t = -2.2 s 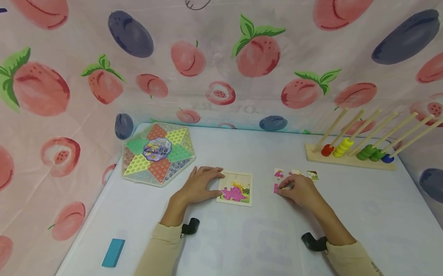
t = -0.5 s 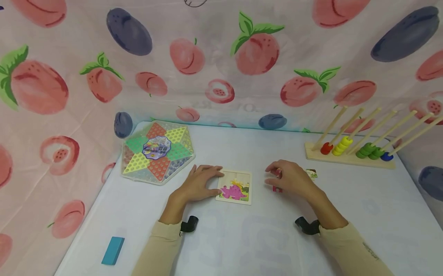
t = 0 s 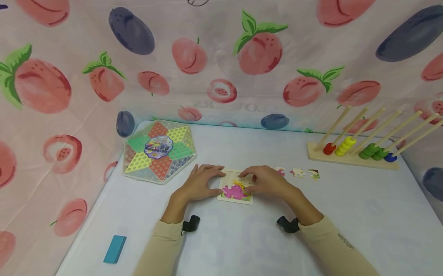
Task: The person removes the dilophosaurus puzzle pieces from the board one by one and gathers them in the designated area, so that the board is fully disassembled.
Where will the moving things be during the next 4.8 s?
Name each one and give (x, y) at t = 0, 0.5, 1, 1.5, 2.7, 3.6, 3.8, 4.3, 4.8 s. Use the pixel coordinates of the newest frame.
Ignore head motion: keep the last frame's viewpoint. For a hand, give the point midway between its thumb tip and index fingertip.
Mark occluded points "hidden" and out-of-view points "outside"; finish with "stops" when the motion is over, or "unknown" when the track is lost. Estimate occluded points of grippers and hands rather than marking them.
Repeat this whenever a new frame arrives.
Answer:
pink and yellow puzzle piece: (236, 186) (236, 186) (236, 186) (237, 186) (237, 188) (238, 188) (242, 182) (272, 174) (302, 183)
right hand: (243, 185) (236, 188) (235, 188) (235, 189) (234, 190) (234, 190) (239, 185) (268, 175) (296, 182)

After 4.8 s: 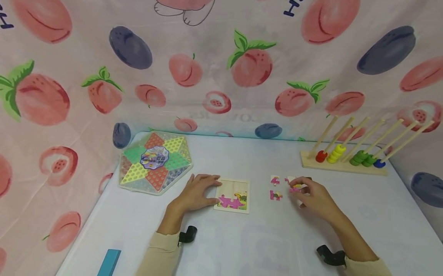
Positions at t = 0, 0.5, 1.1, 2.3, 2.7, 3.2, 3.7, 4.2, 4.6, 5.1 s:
pink and yellow puzzle piece: (296, 189) (293, 194) stops
right hand: (290, 189) (291, 196) (291, 196) (292, 195) (282, 182) (252, 192) (240, 201) stops

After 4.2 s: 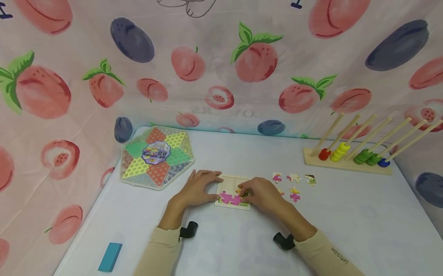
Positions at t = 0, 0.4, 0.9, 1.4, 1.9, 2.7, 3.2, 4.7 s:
yellow and green puzzle piece: (242, 192) (241, 192) (241, 192) (242, 192) (245, 191) (273, 176) (307, 179) (315, 192)
right hand: (242, 200) (243, 198) (242, 197) (242, 197) (242, 197) (269, 178) (302, 181) (312, 193)

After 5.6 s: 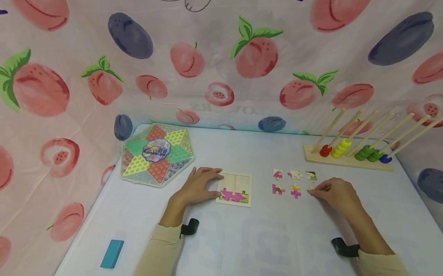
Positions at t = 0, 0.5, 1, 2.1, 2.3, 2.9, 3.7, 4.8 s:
pink and green corner puzzle piece: (226, 195) (226, 195) (226, 195) (226, 195) (226, 195) (226, 195) (225, 195) (241, 196)
right hand: (314, 194) (315, 194) (301, 182) (232, 193) (230, 194) (226, 198) (227, 198) (239, 194)

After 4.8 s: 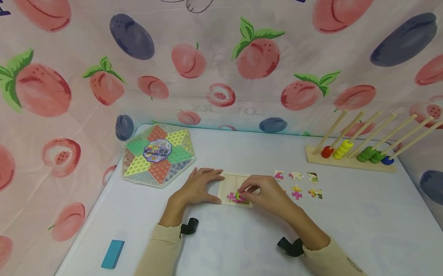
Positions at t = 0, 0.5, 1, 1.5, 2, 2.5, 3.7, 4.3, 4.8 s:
pink and green corner puzzle piece: (242, 197) (263, 202) (276, 213) (278, 214) (279, 213) (279, 213) (280, 217) stops
right hand: (240, 194) (262, 201) (275, 212) (277, 213) (277, 212) (278, 212) (261, 199) (240, 198) (233, 198)

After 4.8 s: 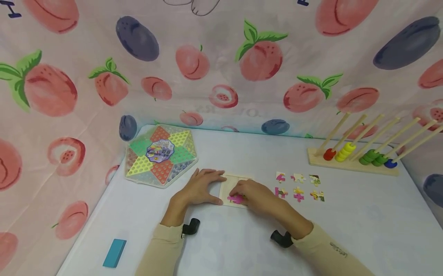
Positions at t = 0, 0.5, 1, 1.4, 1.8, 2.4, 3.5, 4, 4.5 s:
mostly pink puzzle piece: (236, 199) (235, 200) (235, 199) (235, 199) (235, 200) (236, 198) (237, 197) (256, 186) (300, 184)
right hand: (235, 199) (234, 199) (234, 198) (234, 199) (234, 199) (235, 200) (235, 199) (251, 189) (299, 187)

